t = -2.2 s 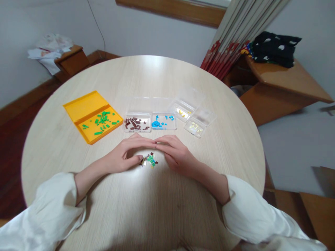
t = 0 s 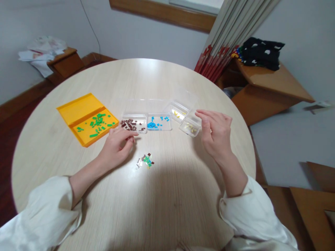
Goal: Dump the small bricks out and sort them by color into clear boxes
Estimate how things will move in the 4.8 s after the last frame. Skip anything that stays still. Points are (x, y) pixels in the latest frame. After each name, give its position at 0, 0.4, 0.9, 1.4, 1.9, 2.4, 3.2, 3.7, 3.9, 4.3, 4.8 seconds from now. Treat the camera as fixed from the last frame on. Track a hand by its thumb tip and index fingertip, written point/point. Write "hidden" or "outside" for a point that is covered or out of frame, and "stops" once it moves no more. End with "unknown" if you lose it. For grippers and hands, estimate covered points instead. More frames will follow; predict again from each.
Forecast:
small square brown brick: (149, 154) (149, 154) (149, 154) (148, 152) (145, 148) (142, 143) (128, 128) hidden hidden hidden hidden
small green brick: (147, 158) (147, 158) (147, 158) (147, 158) (147, 158) (147, 158) (147, 158) (147, 158) (147, 158) (147, 158) (147, 149)
left hand: (133, 139)/(139, 137) (135, 142)/(140, 141) (140, 161)/(151, 162) (138, 159)/(151, 155) (138, 155)/(150, 155) (140, 144)/(144, 144) (124, 132)/(131, 124) (124, 132)/(132, 126) (129, 136)/(136, 135) (143, 155)/(149, 155) (142, 157)/(150, 157)
right hand: (204, 119)/(191, 115) (204, 117)/(193, 121) (199, 119)/(189, 123) (195, 121)/(186, 124) (192, 123)/(183, 125) (187, 125)/(179, 128) (183, 128)/(175, 131) (182, 129)/(175, 131) (181, 129)/(174, 132) (180, 130)/(173, 132) (178, 131)/(171, 133)

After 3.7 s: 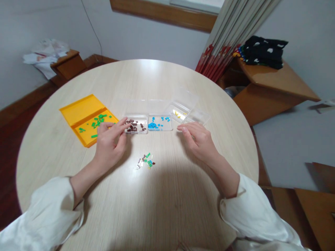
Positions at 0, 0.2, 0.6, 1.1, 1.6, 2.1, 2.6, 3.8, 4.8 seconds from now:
small green brick: (149, 155) (149, 155) (149, 155) (147, 150) (144, 148) (141, 146) (141, 147) (143, 144) (144, 146)
left hand: (125, 133)/(133, 126) (130, 137)/(137, 136) (144, 155)/(150, 156) (143, 157)/(151, 158) (142, 155)/(152, 152) (135, 141)/(140, 143) (140, 146)/(142, 146) (143, 144)/(145, 143) (143, 146)/(145, 147)
right hand: (183, 129)/(176, 132) (182, 130)/(175, 132) (181, 130)/(174, 133) (179, 132)/(172, 134) (178, 132)/(172, 135) (169, 142)/(164, 141) (151, 160)/(146, 155) (159, 147)/(156, 151) (158, 148)/(151, 143)

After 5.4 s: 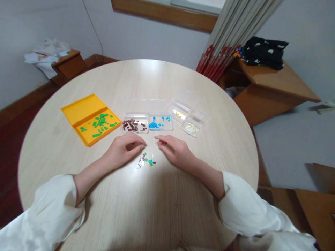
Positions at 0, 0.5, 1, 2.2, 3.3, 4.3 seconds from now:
right hand: (160, 146)/(153, 140) (162, 144)/(156, 147) (158, 147)/(163, 153) (157, 148)/(157, 151) stops

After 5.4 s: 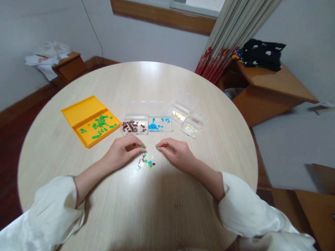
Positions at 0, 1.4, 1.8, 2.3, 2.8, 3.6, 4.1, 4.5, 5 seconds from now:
small green brick: (143, 147) (149, 151) (150, 151) (138, 139) (106, 124) hidden hidden hidden hidden
small green brick: (145, 155) (145, 155) (145, 155) (145, 155) (145, 155) (145, 155) (145, 155) (138, 146) (130, 136)
left hand: (146, 149)/(144, 148) (152, 154)/(149, 155) (151, 153)/(149, 156) (138, 141)/(139, 142) (105, 122)/(101, 125) (109, 120)/(101, 131) (135, 148)/(138, 151) (139, 155)/(146, 158) (136, 144)/(138, 148)
right hand: (159, 148)/(157, 148) (152, 151)/(156, 154) (151, 152)/(156, 153) (151, 151)/(156, 152) (151, 153)/(154, 154) (155, 154)/(146, 157) (157, 153)/(146, 151) stops

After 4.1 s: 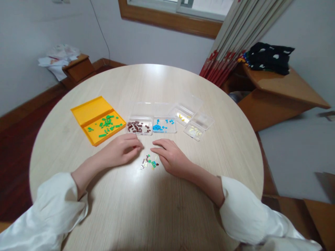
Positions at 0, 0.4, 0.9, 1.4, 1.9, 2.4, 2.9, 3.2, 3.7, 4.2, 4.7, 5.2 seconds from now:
small green brick: (148, 155) (142, 147) (135, 136) (128, 126) (116, 119) (147, 135) (156, 144) (157, 139) (153, 141) (155, 141) (137, 128) (113, 118)
left hand: (140, 148)/(143, 151) (144, 155)/(151, 158) (141, 144)/(143, 148) (129, 127)/(127, 126) (114, 120)/(109, 121) (143, 135)/(141, 138) (152, 143)/(149, 148) (151, 141)/(151, 143) (150, 140)/(152, 141) (153, 142)/(154, 142) (136, 128)/(136, 131) (113, 118)/(112, 121)
right hand: (161, 154)/(150, 152) (160, 152)/(151, 150) (159, 152)/(151, 150) (158, 152)/(150, 151) (157, 153)/(149, 151) (159, 148)/(153, 147) (157, 145)/(155, 146) (159, 138)/(159, 141) (168, 129)/(167, 130) (157, 140)/(156, 141) stops

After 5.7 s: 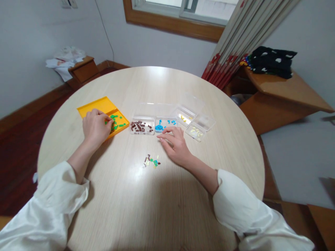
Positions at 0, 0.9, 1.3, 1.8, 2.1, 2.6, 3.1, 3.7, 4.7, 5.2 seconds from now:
small oblong brown brick: (149, 156) (149, 156) (149, 157) (153, 148) (153, 149) (153, 146) (151, 142) (149, 136) (138, 125) hidden
left hand: (112, 118)/(109, 122) (115, 113)/(114, 119) (131, 129)/(120, 136) (130, 131)/(121, 137) (130, 132)/(122, 137) (152, 147)/(148, 147) (156, 147)/(155, 147) (146, 137)/(148, 137) (135, 126)/(138, 127) (135, 126)/(138, 128)
right hand: (161, 138)/(156, 139) (163, 140)/(156, 142) (160, 151)/(150, 157) (159, 146)/(151, 150) (153, 151)/(152, 152) (153, 146)/(156, 147) (154, 145)/(155, 148) (157, 144)/(149, 141) (156, 144)/(152, 146) (158, 153)/(149, 158)

